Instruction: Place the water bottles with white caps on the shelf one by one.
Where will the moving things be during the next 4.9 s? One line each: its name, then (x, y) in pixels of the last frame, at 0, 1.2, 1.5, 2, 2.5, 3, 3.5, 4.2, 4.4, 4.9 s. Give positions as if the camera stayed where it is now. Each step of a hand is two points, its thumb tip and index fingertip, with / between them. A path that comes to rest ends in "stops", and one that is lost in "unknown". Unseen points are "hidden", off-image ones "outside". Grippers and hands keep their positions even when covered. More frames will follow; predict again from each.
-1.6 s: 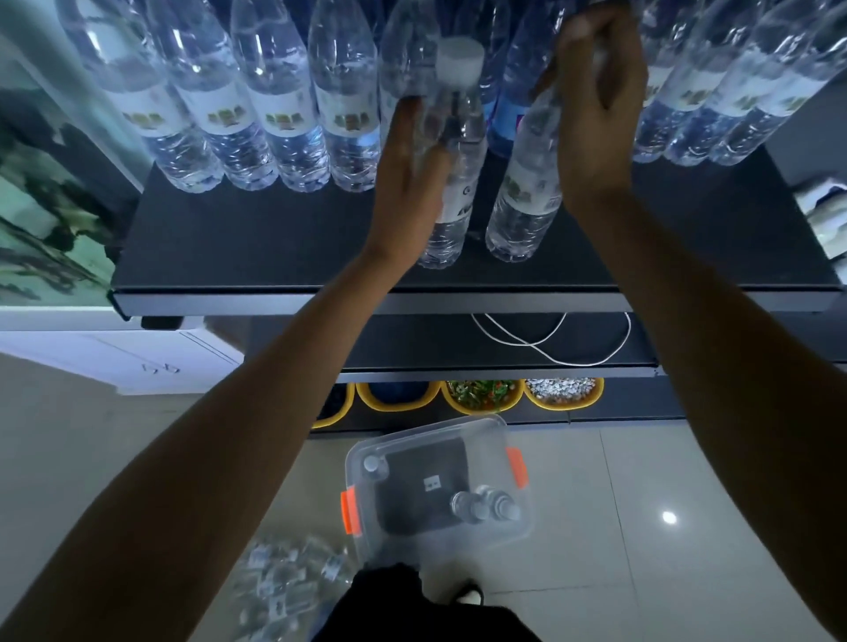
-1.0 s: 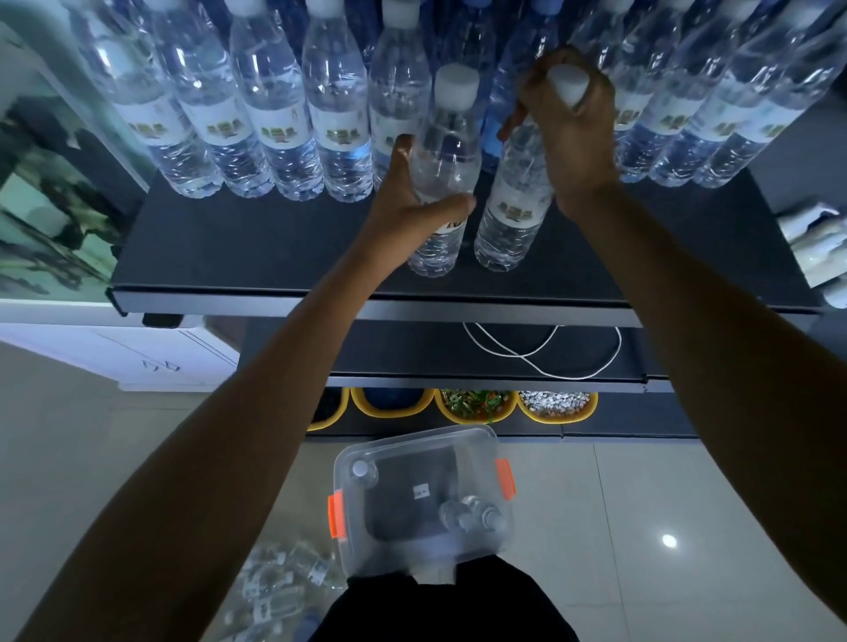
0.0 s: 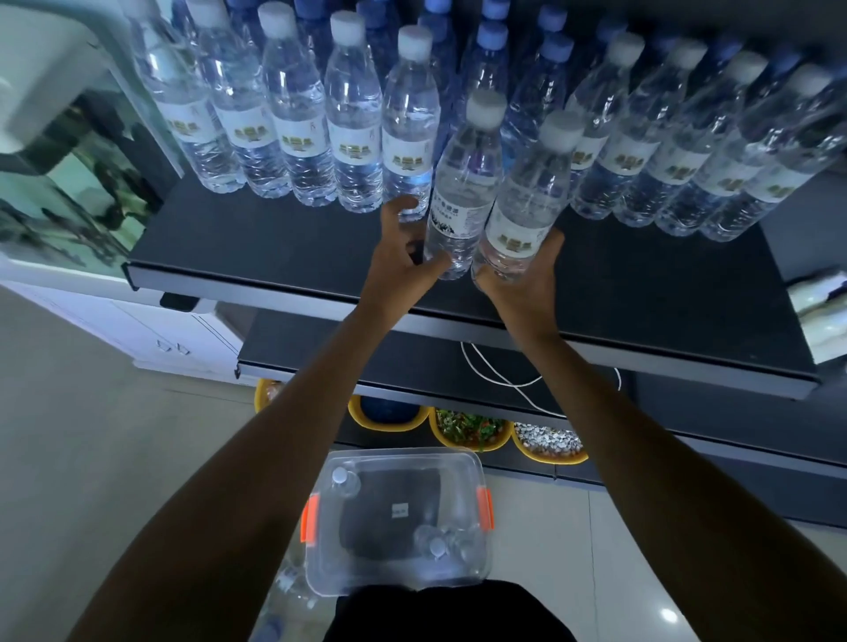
white-capped water bottle: (464, 192) (470, 159) (458, 145) (457, 146) hidden hidden hidden hidden (449, 153) (449, 153)
white-capped water bottle: (528, 205) (541, 168) (527, 149) (524, 154) hidden hidden hidden hidden (578, 134) (578, 134)
white-capped water bottle: (430, 541) (430, 541) (430, 541) (430, 541) (430, 541) (430, 541) (439, 543) (398, 513) (407, 491) (551, 298)
white-capped water bottle: (463, 545) (463, 545) (463, 545) (463, 545) (463, 545) (463, 545) (458, 548) (439, 531) (471, 510) (672, 319)
left hand: (457, 259)/(424, 212) (469, 219)/(440, 223) (455, 206)/(432, 224) (450, 212)/(434, 226) (460, 352)/(450, 360) (431, 580)/(415, 538) (436, 546)/(428, 523) (410, 498)/(397, 471) (438, 441)/(414, 399) (610, 185)/(571, 155)
right hand: (478, 270)/(522, 232) (501, 233)/(539, 191) (493, 222)/(527, 187) (499, 226)/(532, 202) (512, 428)/(520, 409) (463, 578)/(472, 544) (457, 553)/(462, 537) (449, 513)/(458, 495) (497, 465)/(511, 445) (785, 180)/(769, 186)

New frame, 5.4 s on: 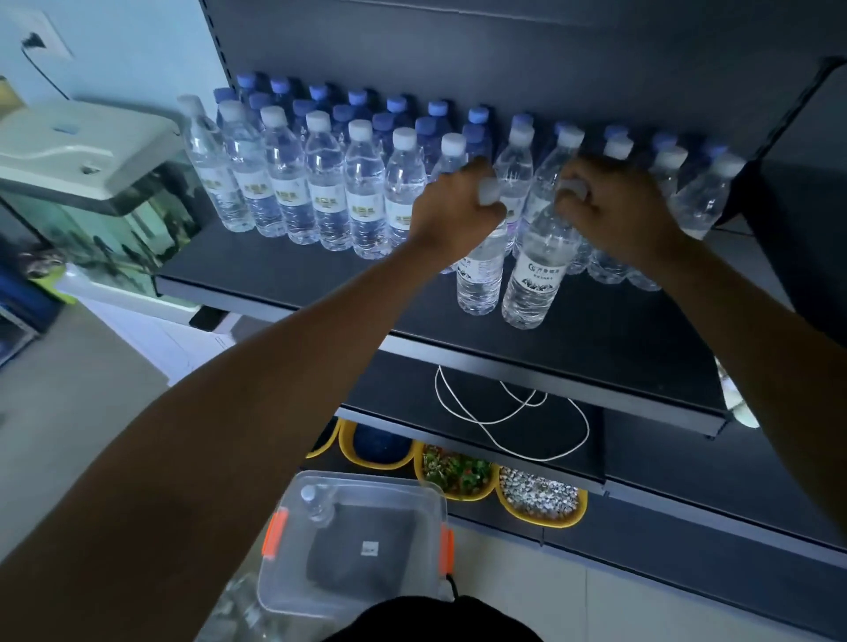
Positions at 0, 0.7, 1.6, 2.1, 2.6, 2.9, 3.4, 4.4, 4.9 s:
white-capped water bottle: (482, 254) (486, 252) (482, 250) (488, 223) (487, 214) stops
white-capped water bottle: (543, 261) (542, 262) (551, 259) (542, 230) (534, 220) stops
white-capped water bottle: (316, 504) (316, 504) hidden hidden hidden hidden hidden (316, 497) (300, 463)
left hand: (497, 205)/(487, 188) (511, 216)/(501, 195) (503, 304)/(465, 276) (493, 276)/(468, 268) (482, 271)/(464, 278) (467, 289)/(455, 291) (291, 454)/(280, 456) (319, 501)/(305, 500) (297, 455)/(285, 462)
right hand: (565, 193)/(569, 193) (548, 216)/(542, 197) (539, 301)/(563, 240) (512, 285)/(547, 255) (505, 277)/(536, 255) (501, 300)/(531, 283) (351, 476)/(368, 454) (316, 504)/(319, 497) (295, 469)/(312, 450)

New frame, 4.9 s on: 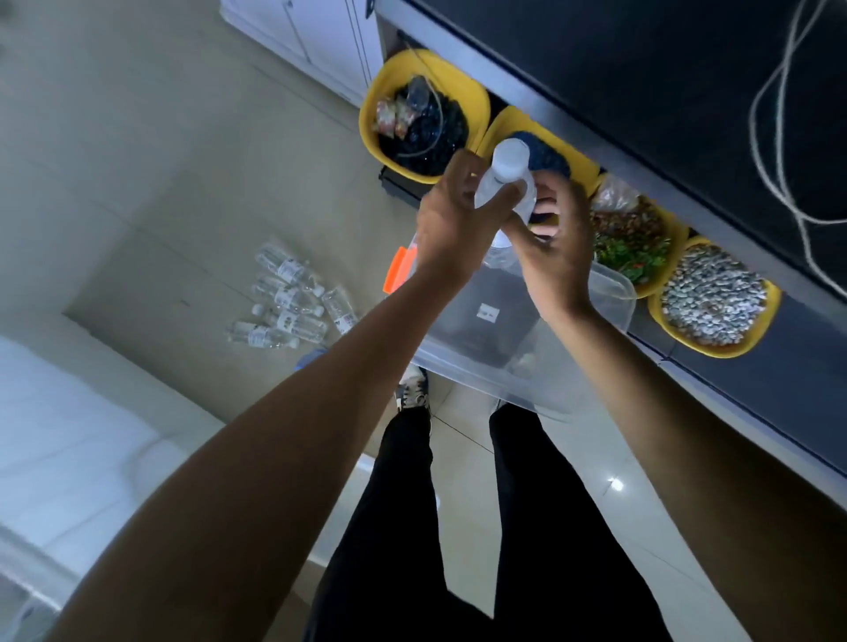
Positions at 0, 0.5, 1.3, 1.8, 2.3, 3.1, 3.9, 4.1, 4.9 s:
white-capped water bottle: (507, 201) outside outside outside outside outside outside outside outside

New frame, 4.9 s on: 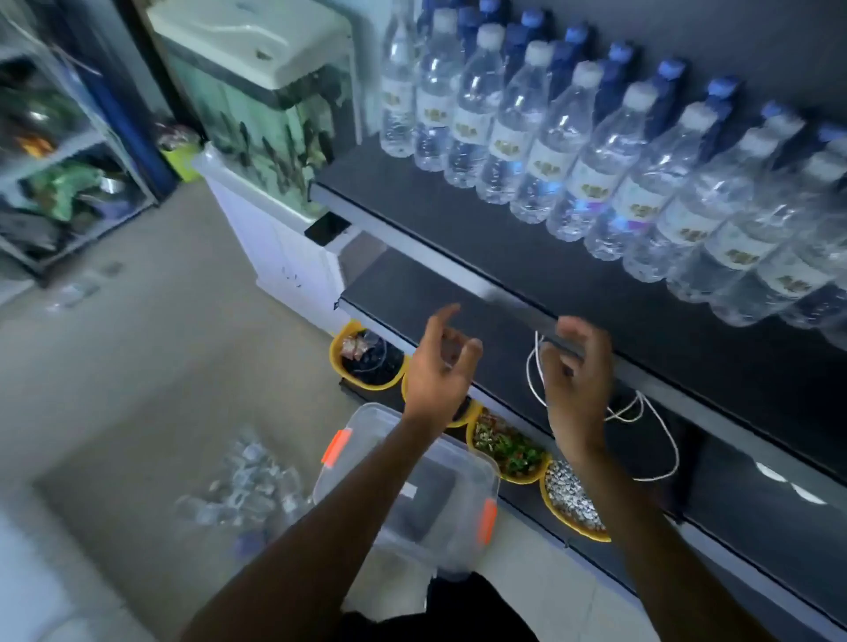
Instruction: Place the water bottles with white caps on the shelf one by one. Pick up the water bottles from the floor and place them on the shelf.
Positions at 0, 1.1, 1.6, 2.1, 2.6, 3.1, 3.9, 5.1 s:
blue-capped water bottle: (250, 543) (250, 543) (249, 532) (230, 523) (178, 471) (223, 284) (703, 261) (793, 296)
white-capped water bottle: hidden (264, 513) (272, 505) (280, 497) (238, 475) (299, 328) (830, 291) outside
left hand: (465, 341)/(452, 312) (258, 544)/(227, 558) (263, 533)/(243, 538) (247, 523)/(226, 528) (199, 464)/(182, 465) (251, 303)/(226, 290) (737, 280)/(701, 255) (812, 325)/(780, 289)
right hand: (537, 347)/(547, 326) (270, 536)/(274, 511) unknown

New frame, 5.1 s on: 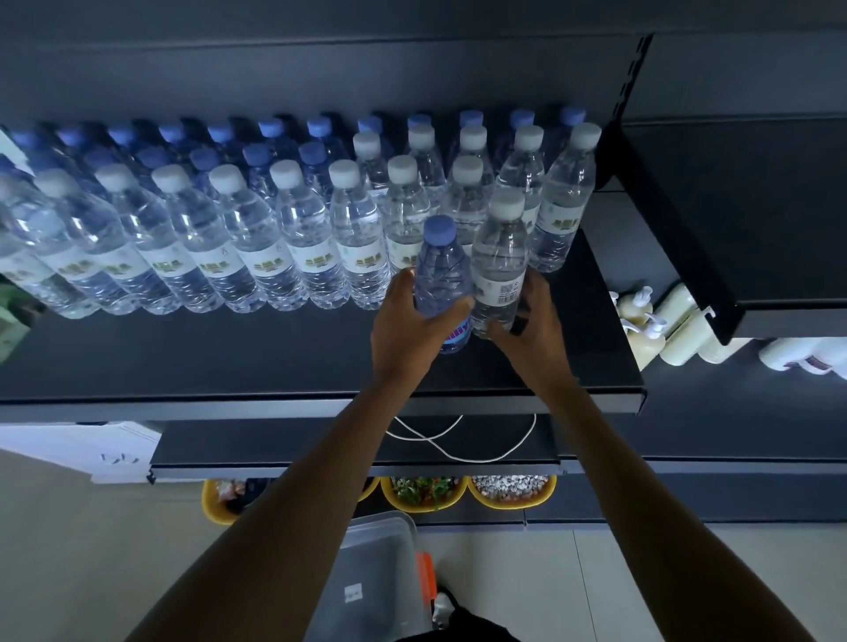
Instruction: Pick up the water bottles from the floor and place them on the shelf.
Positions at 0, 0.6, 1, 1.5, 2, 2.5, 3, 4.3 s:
blue-capped water bottle: (443, 282) (424, 286) (453, 285) (500, 298) (572, 255) (557, 238) (559, 259) (559, 259)
white-capped water bottle: (499, 265) (510, 263) (514, 231) (513, 228) (513, 228) (513, 228) (513, 228) hidden
left hand: (466, 299)/(437, 279) (448, 305)/(423, 280) (473, 309)/(448, 285) (537, 308)/(499, 286) (538, 319)/(538, 286) (543, 336)/(538, 293) (521, 341)/(519, 310) outside
right hand: (483, 321)/(517, 269) (495, 317)/(524, 268) (497, 276)/(530, 238) (539, 342)/(558, 307) (543, 309)/(579, 290) (540, 291)/(573, 269) (550, 314)/(574, 290) outside

